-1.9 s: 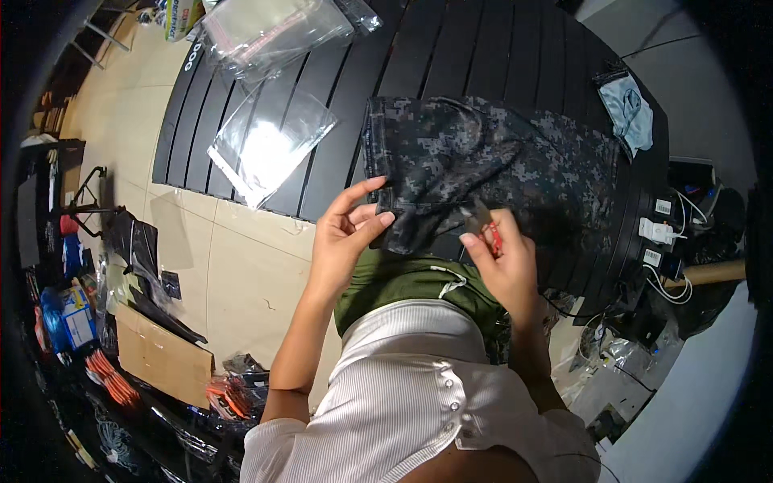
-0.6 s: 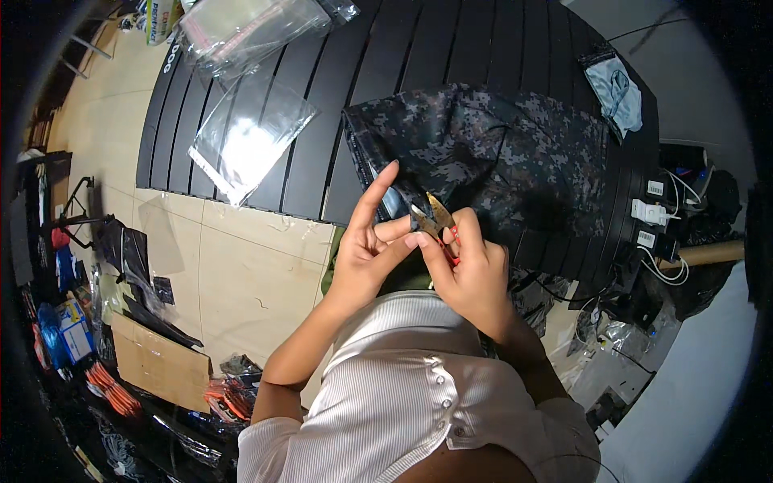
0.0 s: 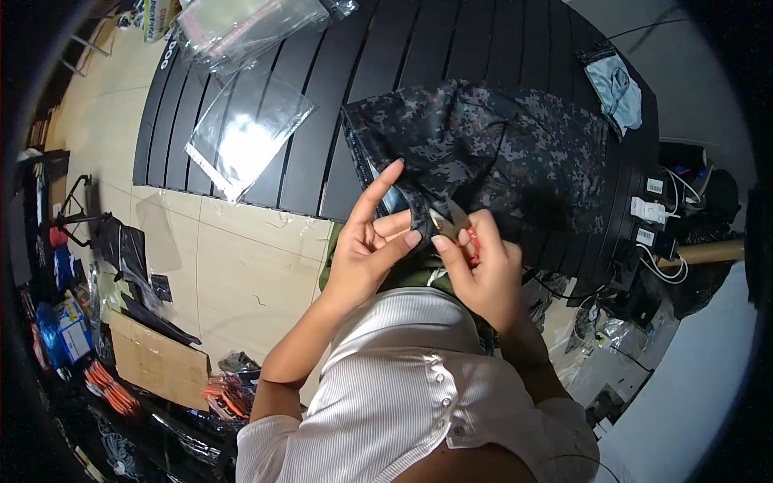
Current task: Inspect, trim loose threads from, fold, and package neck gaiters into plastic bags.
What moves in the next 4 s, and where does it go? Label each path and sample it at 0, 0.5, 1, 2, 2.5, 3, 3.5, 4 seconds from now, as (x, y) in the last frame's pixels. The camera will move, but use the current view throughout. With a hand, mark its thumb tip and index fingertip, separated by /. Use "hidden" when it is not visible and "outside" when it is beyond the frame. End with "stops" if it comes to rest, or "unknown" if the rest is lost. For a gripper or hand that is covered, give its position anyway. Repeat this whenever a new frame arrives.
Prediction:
red-handled thread snips: (460, 234) (446, 235) (443, 238) (445, 235) (477, 229) (464, 240) (464, 243) (448, 233)
left hand: (413, 241)/(391, 165) (415, 240)/(400, 170) (407, 229)/(393, 173) (405, 226)/(392, 174) (402, 226)/(393, 179) (406, 228)/(391, 174) (405, 230)/(389, 174) (413, 236)/(400, 178)
right hand: (442, 237)/(465, 237) (429, 236)/(451, 234) (427, 242)/(450, 239) (433, 243)/(455, 242) (458, 237)/(476, 235) (447, 246)/(471, 246) (447, 250)/(470, 248) (433, 240)/(455, 237)

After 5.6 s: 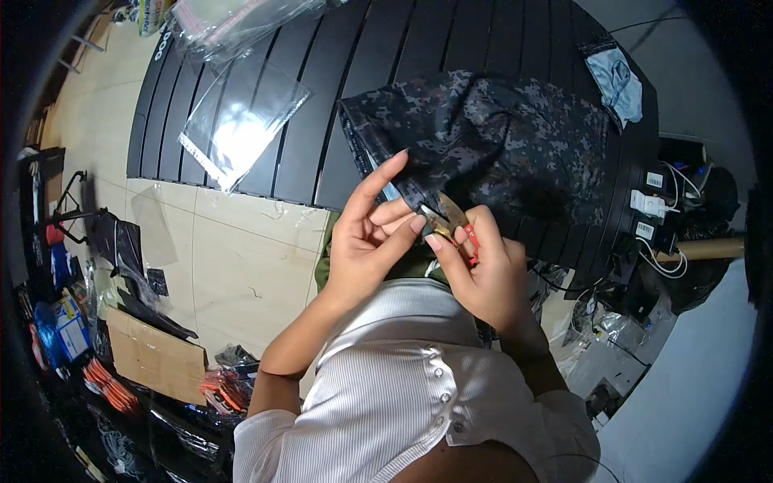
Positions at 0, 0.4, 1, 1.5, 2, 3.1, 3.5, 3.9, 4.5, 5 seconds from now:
camouflage neck gaiter: (478, 149) (478, 148) (475, 148) (479, 151) (480, 151) (483, 146) (477, 144) (472, 144) (460, 137) (463, 127)
red-handled thread snips: (457, 229) (447, 251) (430, 261) (503, 238) (475, 268) (615, 210) (601, 203) (600, 204) (621, 201) (600, 200)
left hand: (416, 224)/(393, 155) (413, 231)/(387, 152) (377, 211)/(383, 155) (415, 233)/(400, 166) (422, 233)/(410, 162) (361, 171)/(361, 151) (348, 161)/(341, 141) (331, 152)/(320, 132) (275, 134)/(265, 113) (552, 206)/(551, 184)
right hand: (436, 239)/(461, 238) (423, 275)/(439, 255) (429, 285)/(438, 271) (481, 246)/(488, 243) (461, 261)/(449, 208) (605, 196)/(606, 203) (585, 195)/(589, 205) (583, 194)/(586, 203) (602, 201)/(604, 194) (567, 216)/(578, 203)

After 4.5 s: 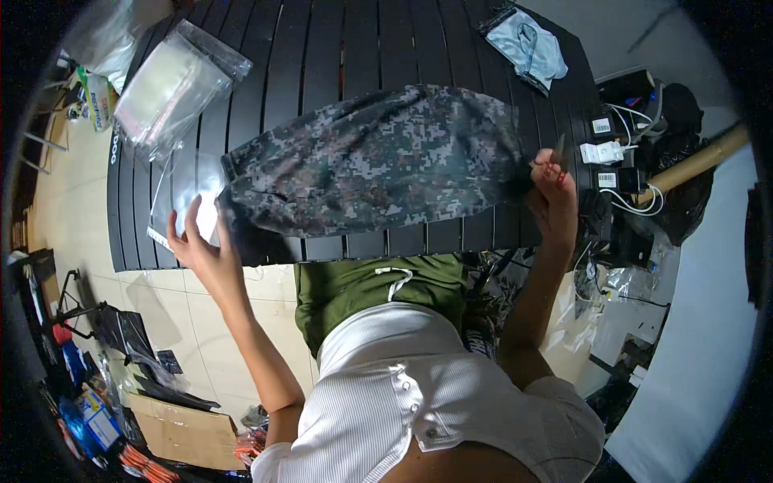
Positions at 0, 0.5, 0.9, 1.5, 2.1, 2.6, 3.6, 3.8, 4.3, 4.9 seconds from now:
camouflage neck gaiter: (377, 164) (350, 162) (353, 165) (347, 172) (339, 174) stops
red-handled thread snips: (556, 163) (515, 174) (513, 180) (509, 172) (462, 248) (454, 243) (474, 242) (467, 240) stops
left hand: (218, 213)/(206, 198) (463, 201)/(459, 179) (420, 208)/(404, 208) (409, 214)/(421, 211) (405, 215)/(410, 245) (408, 215)/(414, 242) (404, 205)/(411, 225) (403, 212)/(415, 209) (407, 214)/(400, 248) (415, 208)/(398, 248)
right hand: (535, 171)/(537, 163) (481, 204)/(494, 186) (473, 211)/(484, 184) (486, 180)/(488, 176) (439, 255)/(464, 242) (434, 247)/(461, 238) (449, 245)/(476, 234) (444, 245)/(471, 234) (444, 256)/(469, 240) (452, 255)/(477, 237)

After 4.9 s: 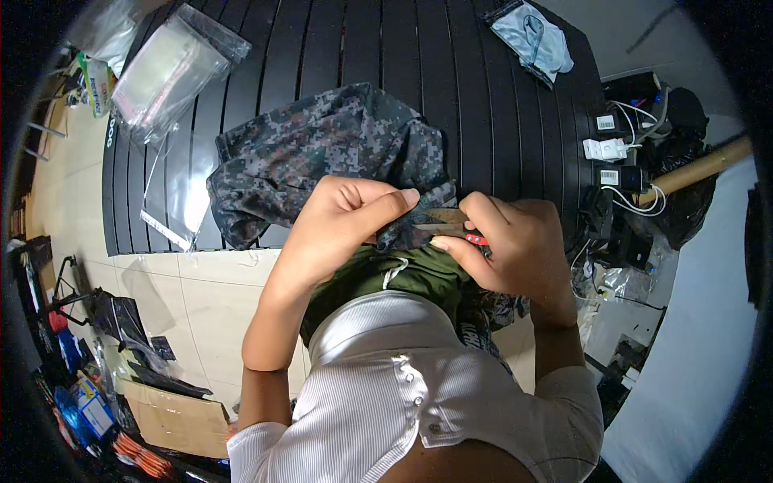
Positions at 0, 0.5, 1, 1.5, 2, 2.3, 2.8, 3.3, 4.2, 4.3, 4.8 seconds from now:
red-handled thread snips: (459, 228) (453, 227) (451, 227) (487, 245) (470, 231) (468, 232) (468, 228) (472, 229) (487, 231) (477, 230) (468, 234)
left hand: (410, 192)/(391, 233) (417, 195)/(399, 231) (415, 200)/(373, 228) (407, 190)/(409, 209) (414, 201)/(422, 206) (411, 205)/(417, 209) (411, 205)/(420, 202) (414, 206)/(426, 204) (413, 209)/(425, 212) (414, 210)/(428, 213) (431, 201)/(421, 241)
right hand: (448, 243)/(475, 225) (447, 242)/(480, 226) (447, 244)/(484, 225) (456, 274)/(487, 238) (449, 248)/(478, 227) (450, 250)/(479, 229) (447, 246)/(479, 226) (450, 244)/(479, 223) (455, 249)/(484, 214) (446, 246)/(479, 215) (455, 247)/(485, 233)

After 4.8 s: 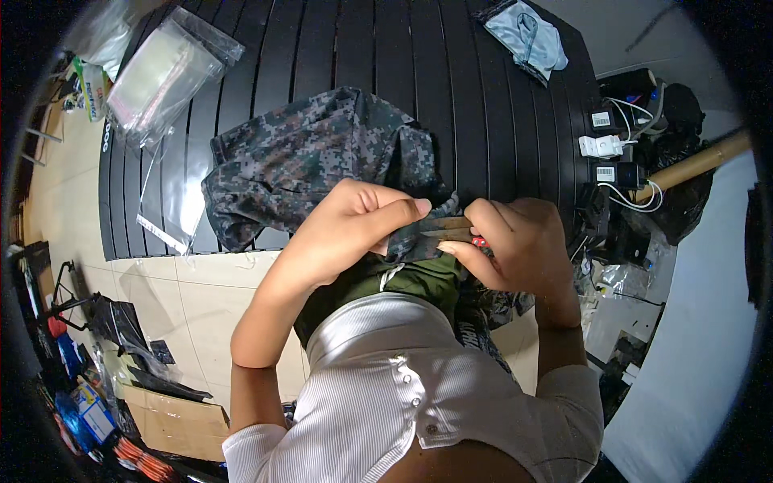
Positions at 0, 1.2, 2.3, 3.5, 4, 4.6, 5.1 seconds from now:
camouflage neck gaiter: (324, 161) (326, 160) (323, 159) (345, 199) (386, 142) (386, 142) (388, 134)
red-handled thread snips: (464, 233) (468, 232) (537, 185) hidden hidden hidden hidden
left hand: (427, 199)/(417, 240) (431, 200)/(414, 237) (433, 186)/(399, 220) (113, 262)/(104, 225) (231, 106)/(218, 90) (220, 117)/(211, 106) (198, 109)/(192, 101)
right hand: (451, 246)/(482, 231) (454, 250)/(489, 228) (540, 198)/(561, 195) (645, 184)/(642, 163) (535, 111)/(542, 120) (547, 121)/(558, 125) (540, 89)/(535, 91)

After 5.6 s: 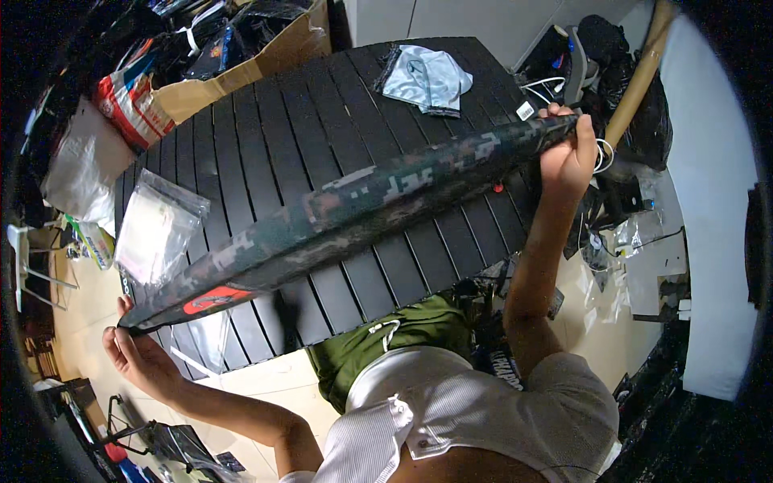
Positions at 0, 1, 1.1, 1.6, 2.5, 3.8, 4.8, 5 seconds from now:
camouflage neck gaiter: (353, 217) (350, 228) (360, 242) (356, 226) (353, 222) (349, 181) (353, 215) (352, 214)
left hand: (116, 333)/(112, 323) (227, 331)/(216, 317) (239, 343)/(234, 333) (220, 253)/(220, 254) (220, 244)/(220, 243) (166, 287)/(167, 281) (224, 238)/(219, 244) (219, 241)/(209, 237)
right hand: (583, 117)/(564, 112) (515, 190)/(517, 177) (511, 201)/(513, 194) (470, 153)/(476, 145) (467, 150)/(468, 145) (538, 137)/(536, 120) (462, 142)/(465, 134) (466, 139)/(467, 130)

